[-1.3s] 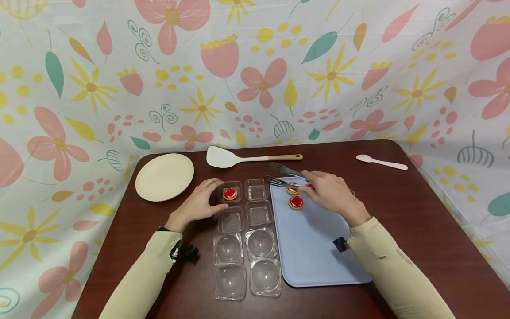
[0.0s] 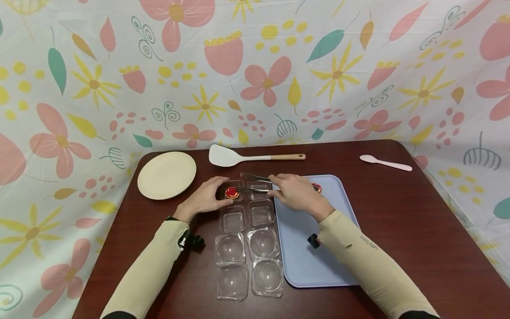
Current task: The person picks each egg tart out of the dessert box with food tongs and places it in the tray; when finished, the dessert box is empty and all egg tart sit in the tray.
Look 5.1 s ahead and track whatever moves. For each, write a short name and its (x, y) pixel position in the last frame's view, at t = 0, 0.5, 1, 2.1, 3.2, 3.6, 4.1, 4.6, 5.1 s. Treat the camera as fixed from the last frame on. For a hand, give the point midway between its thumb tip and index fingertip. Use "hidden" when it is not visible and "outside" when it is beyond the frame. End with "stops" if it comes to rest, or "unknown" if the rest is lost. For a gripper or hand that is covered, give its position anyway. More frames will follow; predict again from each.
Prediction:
metal food tongs: (269, 184) (261, 188) (258, 189) (253, 189) (258, 188) (265, 188) (280, 187) (297, 188) (319, 194)
egg tart with red topping: (232, 192) (232, 192) (232, 192) (231, 191) (234, 189) (240, 188) (253, 184) (268, 183) (289, 187)
right hand: (275, 184) (266, 188) (265, 189) (262, 192) (267, 192) (272, 189) (287, 186) (304, 189) (325, 195)

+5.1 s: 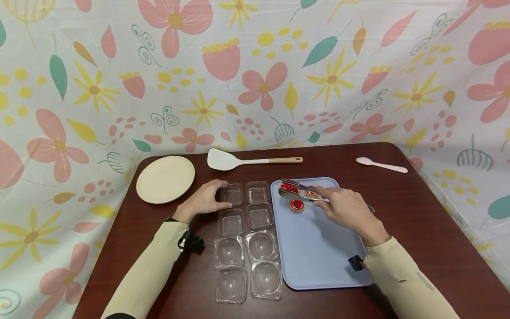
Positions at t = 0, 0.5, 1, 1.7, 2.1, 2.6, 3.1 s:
metal food tongs: (316, 196) (332, 204) (344, 211) (344, 215) (346, 214) (363, 205) (381, 209)
egg tart with red topping: (287, 189) (303, 194) (315, 200) (315, 208) (311, 213) stops
right hand: (322, 197) (340, 207) (353, 212) (354, 217) (354, 216) (369, 205) (388, 208)

